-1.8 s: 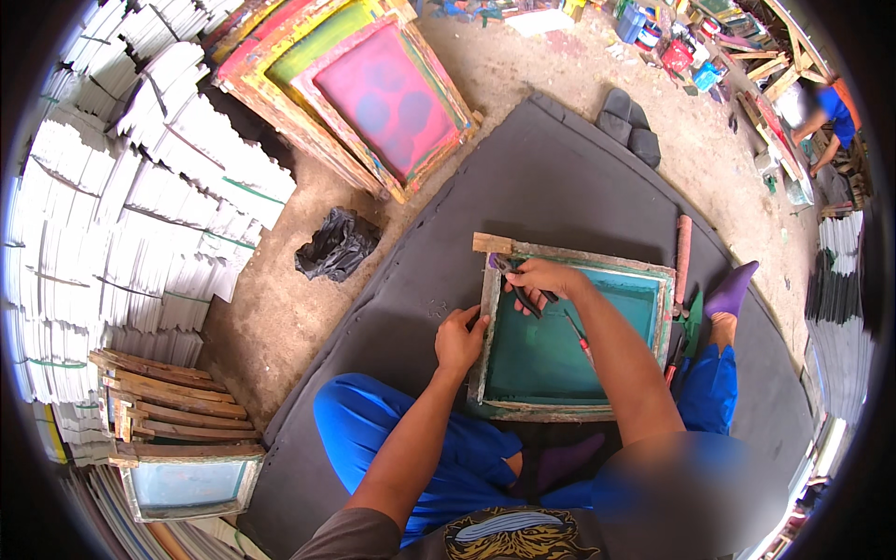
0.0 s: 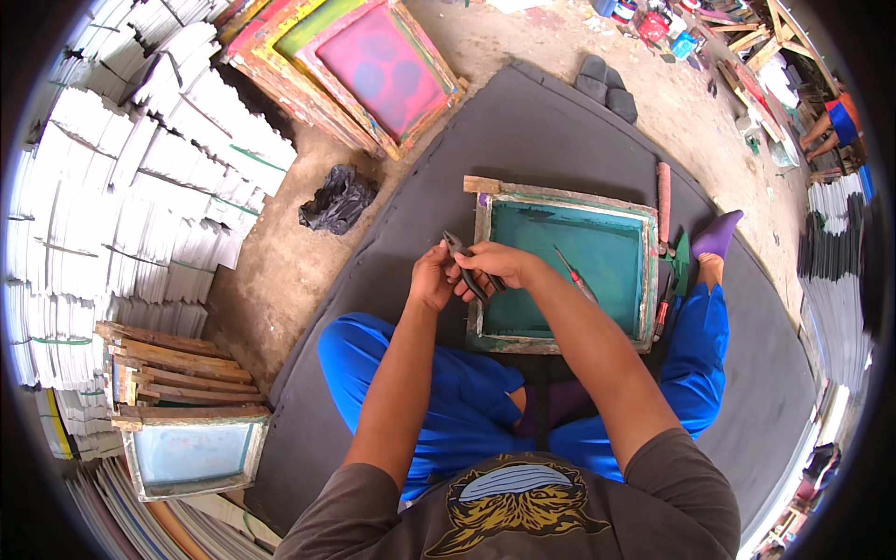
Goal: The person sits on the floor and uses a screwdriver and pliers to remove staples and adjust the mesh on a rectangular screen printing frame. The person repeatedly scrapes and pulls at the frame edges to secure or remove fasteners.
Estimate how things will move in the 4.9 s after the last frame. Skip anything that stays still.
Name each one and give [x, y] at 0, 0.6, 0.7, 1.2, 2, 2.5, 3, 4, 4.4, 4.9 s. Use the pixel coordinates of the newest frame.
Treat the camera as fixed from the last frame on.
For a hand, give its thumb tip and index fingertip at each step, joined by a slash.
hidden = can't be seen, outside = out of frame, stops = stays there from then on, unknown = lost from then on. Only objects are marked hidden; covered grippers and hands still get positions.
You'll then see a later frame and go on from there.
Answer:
black-handled pliers: [469, 267] [561, 255] [602, 256] [661, 280] [667, 265] [664, 279] [659, 288] [656, 296] [653, 292] [655, 287]
left hand: [442, 240]/[450, 246] [482, 289]/[459, 265] [485, 303]/[461, 273] [476, 302]/[460, 284] [455, 251]/[456, 252] [458, 278]/[456, 296] [458, 265]/[461, 273] [475, 272]/[467, 262] [481, 272]/[469, 260] [485, 271]/[471, 262]
right hand: [457, 256]/[456, 276] [556, 271]/[564, 259] [595, 273]/[609, 263] [643, 299]/[656, 291] [648, 287]/[657, 277] [646, 300]/[657, 289] [641, 310]/[656, 300] [639, 314]/[655, 305] [639, 311]/[656, 300] [641, 305]/[658, 296]

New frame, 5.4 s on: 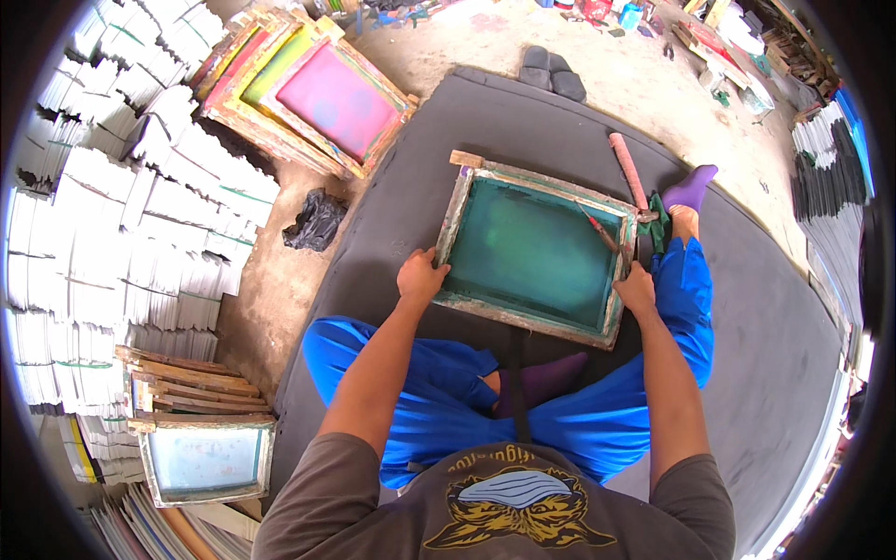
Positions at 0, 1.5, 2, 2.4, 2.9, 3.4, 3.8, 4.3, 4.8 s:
black-handled pliers: [626, 259] [623, 255] [621, 255] [624, 267] [624, 268] [620, 229] [613, 201] [608, 190] [621, 243]
left hand: [449, 268]/[434, 250] [441, 237]/[433, 214] [437, 261]/[407, 250] [439, 250]/[409, 237] [443, 234]/[415, 216] [428, 267]/[411, 260] [450, 276]/[428, 282] [471, 298]/[450, 306] [439, 219]/[429, 201]
right hand: [618, 280]/[632, 270] [619, 271]/[645, 243] [617, 267]/[639, 249] [624, 281]/[649, 252] [623, 281]/[648, 252] [621, 244]/[632, 216] [613, 212]/[622, 197] [610, 203]/[615, 191] [615, 253]/[640, 236]

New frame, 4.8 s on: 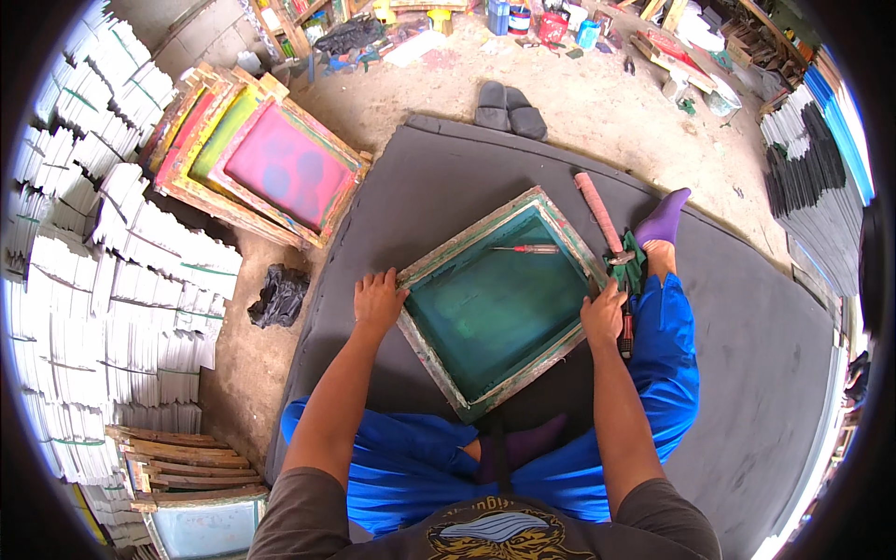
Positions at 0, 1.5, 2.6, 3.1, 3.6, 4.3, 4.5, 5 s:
black-handled pliers: [594, 290] [583, 270] [592, 303] stops
red-handled screwdriver: [526, 248] [526, 248] [452, 247] [401, 358] [411, 379] [390, 370] [391, 375] [377, 370]
left hand: [403, 288]/[390, 270] [423, 357]/[406, 353] [432, 368]/[416, 357] [431, 363]/[416, 351] [404, 345]/[408, 356] stops
right hand: [589, 299]/[614, 278] [576, 272]/[591, 273] [493, 246]/[488, 234] [459, 360]/[452, 342] [457, 374]/[452, 358] [452, 382]/[448, 366] [453, 381]/[457, 374] [449, 382]/[446, 367]

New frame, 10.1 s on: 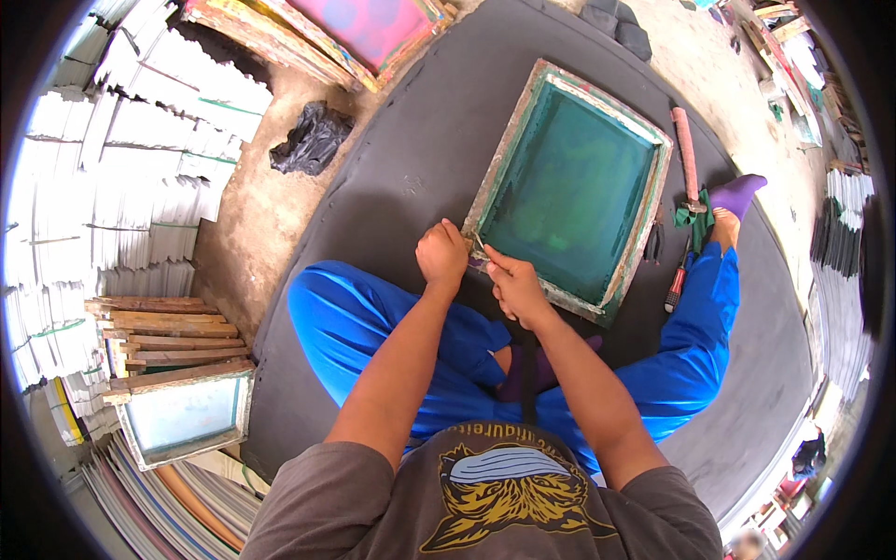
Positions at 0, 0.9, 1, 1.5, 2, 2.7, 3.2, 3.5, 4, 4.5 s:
red-handled screwdriver: [487, 253] [493, 238] [492, 238] [490, 238] [489, 237] [500, 243] [478, 218] [499, 236] [495, 239] [489, 237]
right hand: [492, 268]/[489, 247] [514, 255]/[498, 237] [514, 254]/[498, 237] [508, 249]/[492, 236] [506, 250]/[496, 239] [503, 248]/[509, 243] [484, 229]/[489, 217] [512, 260]/[506, 235] [507, 264]/[501, 238] [496, 266]/[501, 240]

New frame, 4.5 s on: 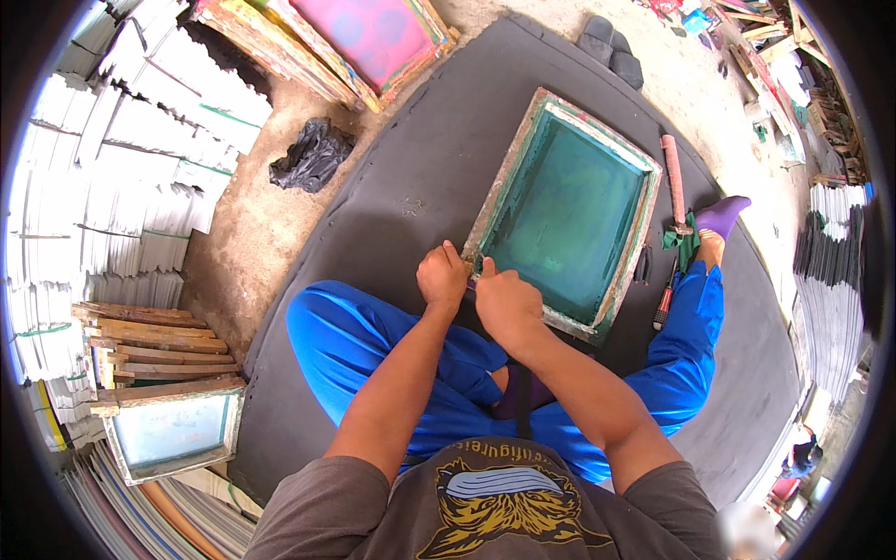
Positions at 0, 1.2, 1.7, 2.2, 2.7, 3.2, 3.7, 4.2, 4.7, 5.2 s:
red-handled screwdriver: [484, 260] [486, 264] [501, 280] [492, 256] stops
right hand: [492, 288]/[495, 263] [490, 279]/[488, 255] [502, 270]/[486, 263] stops

